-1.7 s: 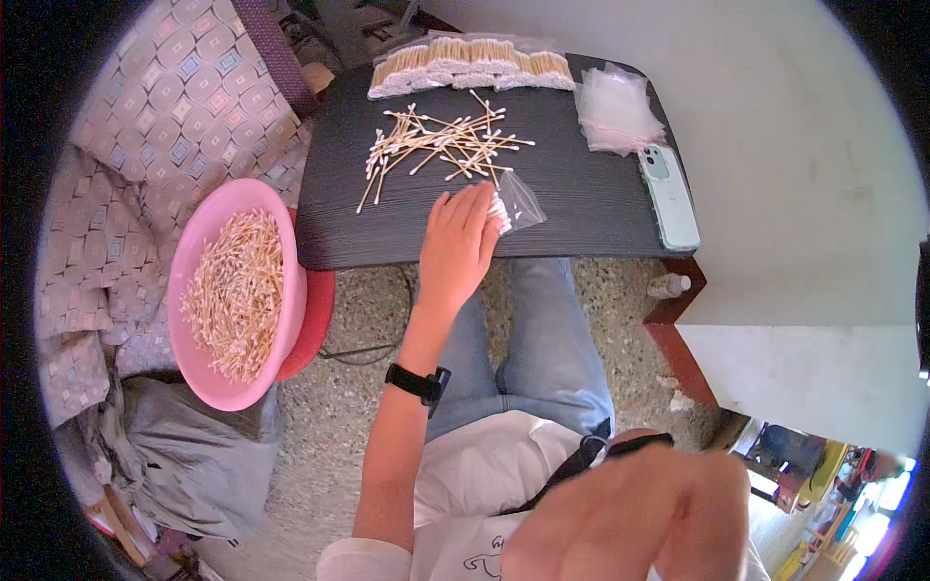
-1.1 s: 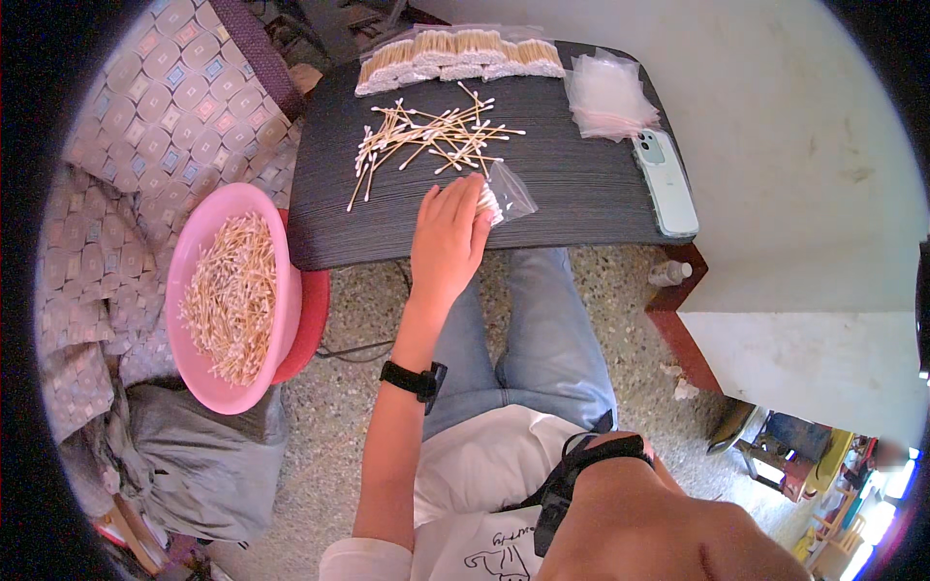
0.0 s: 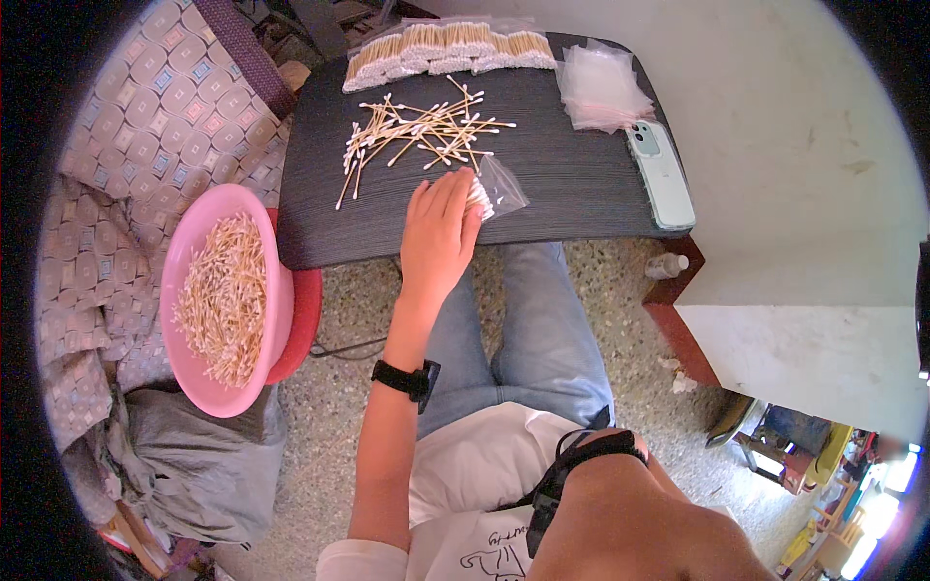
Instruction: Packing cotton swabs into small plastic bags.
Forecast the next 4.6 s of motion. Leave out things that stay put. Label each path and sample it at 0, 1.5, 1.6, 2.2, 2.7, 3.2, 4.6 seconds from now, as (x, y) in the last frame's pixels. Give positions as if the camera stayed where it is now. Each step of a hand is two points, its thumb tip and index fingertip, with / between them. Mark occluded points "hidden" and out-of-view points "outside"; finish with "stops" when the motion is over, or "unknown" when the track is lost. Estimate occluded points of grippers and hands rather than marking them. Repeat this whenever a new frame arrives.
bunch of wooden cotton swabs: hidden (446, 130) (446, 130) (444, 130) (465, 119) (500, 87) (513, 194)

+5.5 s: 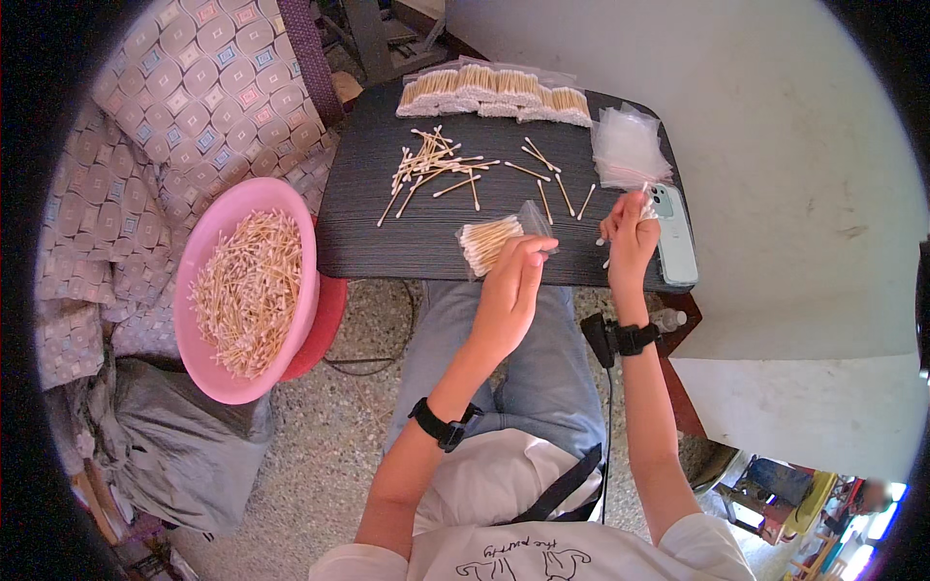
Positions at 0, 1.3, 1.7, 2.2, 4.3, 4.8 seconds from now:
bunch of wooden cotton swabs: (636, 218) (580, 269) (560, 277) (552, 279) hidden (524, 338)
left hand: (538, 253)/(551, 245) (552, 298)/(542, 252) (551, 305)/(546, 287) (546, 296)/(545, 297) (525, 316)/(539, 337) (507, 302)/(529, 351)
right hand: (633, 193)/(609, 210) (590, 231)/(572, 266) (570, 238)/(546, 269) (555, 237)/(525, 263) (502, 312)/(488, 258) (517, 343)/(514, 295)

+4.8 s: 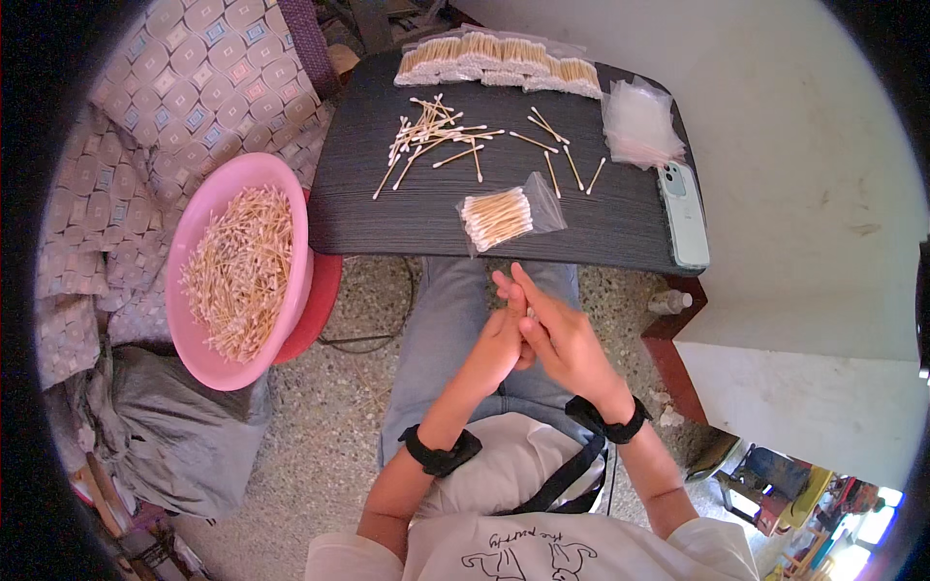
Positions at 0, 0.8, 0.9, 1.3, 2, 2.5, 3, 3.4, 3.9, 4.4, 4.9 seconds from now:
bunch of wooden cotton swabs: (527, 320) (547, 348) (547, 348) (545, 350) (532, 334) (560, 296) (576, 207) (566, 218) (553, 229) (547, 227) (537, 238)
left hand: (510, 280)/(533, 333) (533, 307)/(553, 319) (547, 316)/(566, 328) (518, 297)/(545, 295) (531, 298)/(544, 309) (537, 277)/(528, 281) (541, 253)/(523, 185) (522, 258)/(525, 192) (539, 249)/(524, 239) (521, 233)/(514, 231) (512, 223)/(507, 221)
right hand: (520, 324)/(517, 273) (546, 311)/(540, 261) (534, 314)/(527, 264) (537, 351)/(545, 325) (530, 345)/(547, 342) (567, 316)/(584, 313) (587, 218)/(604, 221) (581, 224)/(590, 230) (567, 238)/(575, 244) (558, 237)/(568, 240) (548, 250)/(564, 248)

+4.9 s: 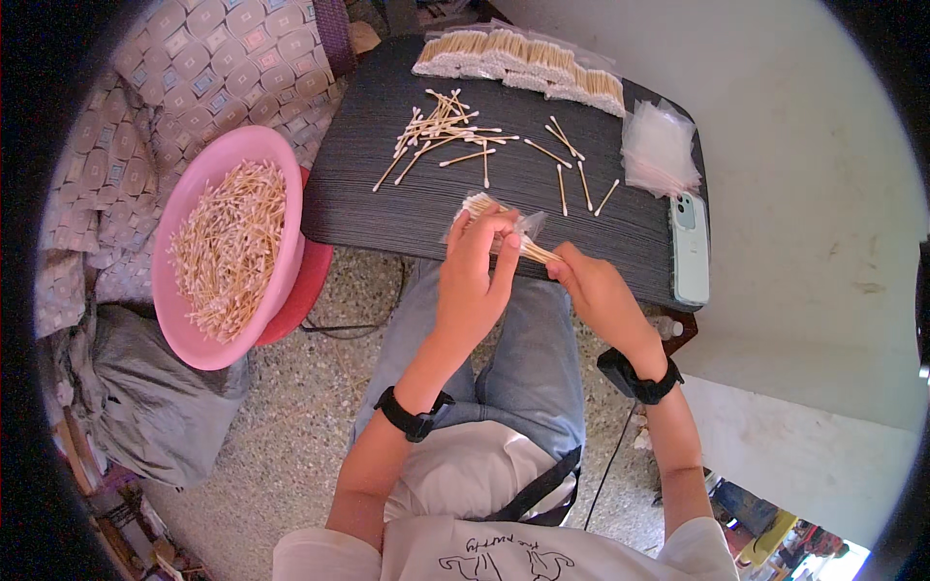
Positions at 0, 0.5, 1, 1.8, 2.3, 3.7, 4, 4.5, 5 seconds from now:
small clear zip bag of cotton swabs: (494, 222) (487, 227) (479, 228) (473, 228) (475, 208) (527, 247) (512, 223) (511, 232) (518, 233)
left hand: (515, 236)/(510, 233) (523, 245)/(518, 241) (525, 256)/(524, 251) (523, 260)/(517, 216) (502, 247)/(511, 211) (530, 281)/(520, 230) (530, 233)/(517, 207) (513, 212)/(515, 206) (526, 214)/(533, 211)
right hand: (548, 267)/(565, 267) (524, 268)/(544, 266) (526, 268)/(528, 262) (547, 262)/(563, 219) (529, 243)/(531, 236) (568, 222)/(550, 200) (538, 223)/(535, 198) (531, 216)/(526, 201) (544, 218)/(540, 212)

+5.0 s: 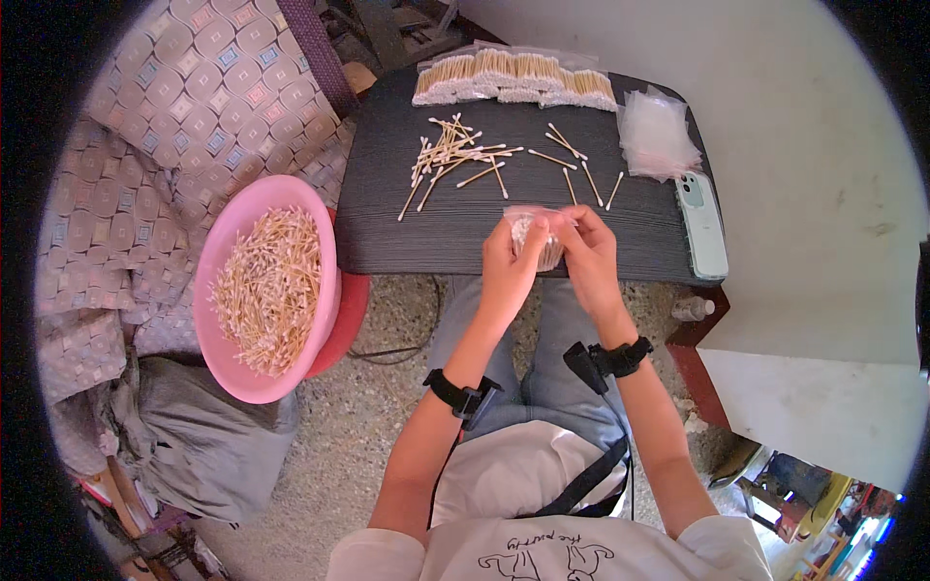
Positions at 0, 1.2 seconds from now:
left hand: (539, 219)/(544, 216) (513, 202)/(511, 208)
right hand: (556, 221)/(551, 215) (561, 199)/(560, 206)

